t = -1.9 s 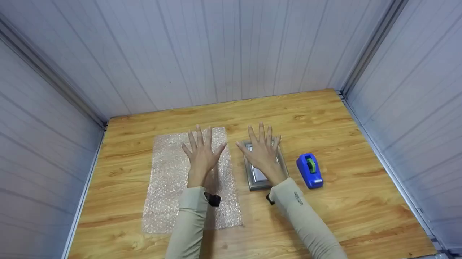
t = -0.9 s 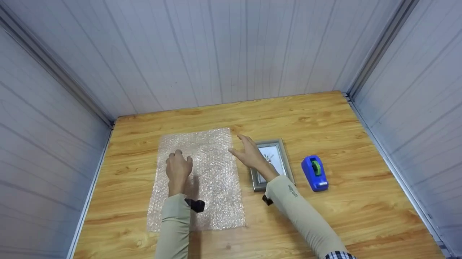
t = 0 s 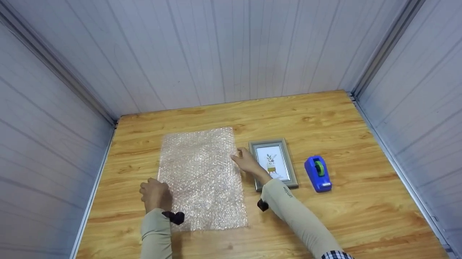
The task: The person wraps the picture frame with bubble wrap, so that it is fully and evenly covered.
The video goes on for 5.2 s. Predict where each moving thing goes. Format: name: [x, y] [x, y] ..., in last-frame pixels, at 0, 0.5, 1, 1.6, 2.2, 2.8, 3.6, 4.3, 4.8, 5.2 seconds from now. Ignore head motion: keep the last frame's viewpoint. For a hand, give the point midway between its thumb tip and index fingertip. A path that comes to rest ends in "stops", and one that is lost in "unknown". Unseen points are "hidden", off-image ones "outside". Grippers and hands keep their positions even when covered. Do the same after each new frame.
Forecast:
gray picture frame: [273, 164] [273, 164] [273, 164] [273, 164] [273, 164] [273, 164] [273, 164] [273, 164] [273, 164] [273, 153]
left hand: [155, 184] [152, 189] [149, 181] [150, 181] [156, 176] [190, 163] [222, 155] [240, 158] [249, 164] [250, 164]
right hand: [232, 151] [235, 153] [236, 160] [237, 162] [239, 156] [245, 149] [268, 141] [279, 141] [281, 144] [282, 148]

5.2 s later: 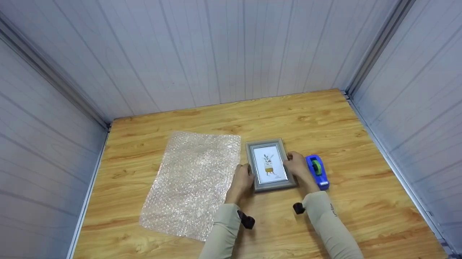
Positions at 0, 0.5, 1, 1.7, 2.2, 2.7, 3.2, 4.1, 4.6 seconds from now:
gray picture frame: [270, 165] [270, 164] [269, 162] [257, 158] [243, 157] [228, 160] [215, 165] [197, 172] [193, 173]
left hand: [250, 172] [250, 171] [250, 167] [236, 160] [221, 160] [206, 164] [192, 169] [173, 175] [170, 177]
right hand: [284, 157] [284, 158] [285, 155] [273, 151] [259, 152] [246, 156] [233, 160] [214, 169] [209, 170]

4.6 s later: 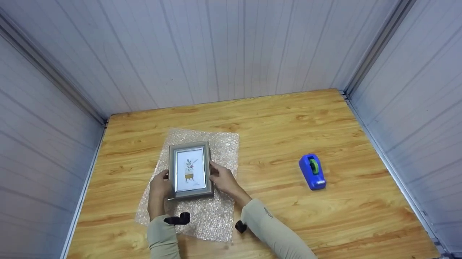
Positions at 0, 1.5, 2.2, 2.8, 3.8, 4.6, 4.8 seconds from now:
right hand: [207, 167] [208, 165] [208, 165] [208, 165] [239, 146] [226, 147] [221, 148]

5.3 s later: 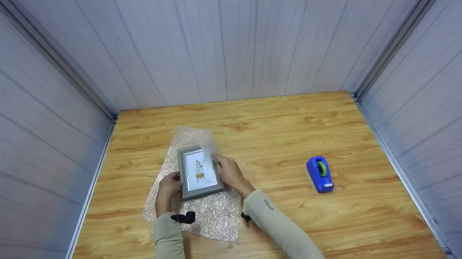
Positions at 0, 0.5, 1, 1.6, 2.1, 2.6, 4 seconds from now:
left hand: [178, 178] [179, 177] [179, 177] [178, 176] [158, 184] [145, 205] [193, 176]
right hand: [212, 157] [207, 161] [207, 168] stops

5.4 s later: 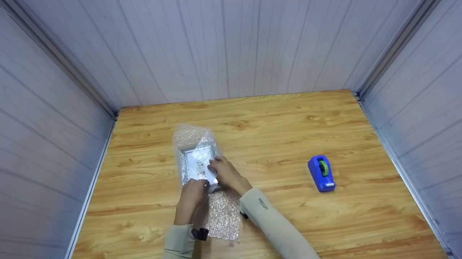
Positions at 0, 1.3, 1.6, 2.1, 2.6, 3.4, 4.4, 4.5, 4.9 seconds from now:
left hand: [202, 189] [204, 171] [202, 172] [205, 171] [204, 168] [204, 171] stops
right hand: [210, 167] [208, 166] [210, 167] [211, 167] [211, 169] [212, 170] [224, 215] stops

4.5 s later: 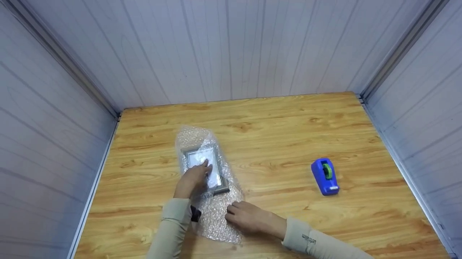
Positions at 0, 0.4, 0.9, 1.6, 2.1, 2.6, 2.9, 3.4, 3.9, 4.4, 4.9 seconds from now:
clear bubble wrap sheet: [207, 181] [208, 181] [207, 181] [207, 180] [205, 174] [204, 171] stops
right hand: [227, 218] [229, 218] [229, 216] [226, 208] [216, 183] [213, 172] [214, 169] [213, 168] [213, 167] [205, 164] [206, 166]

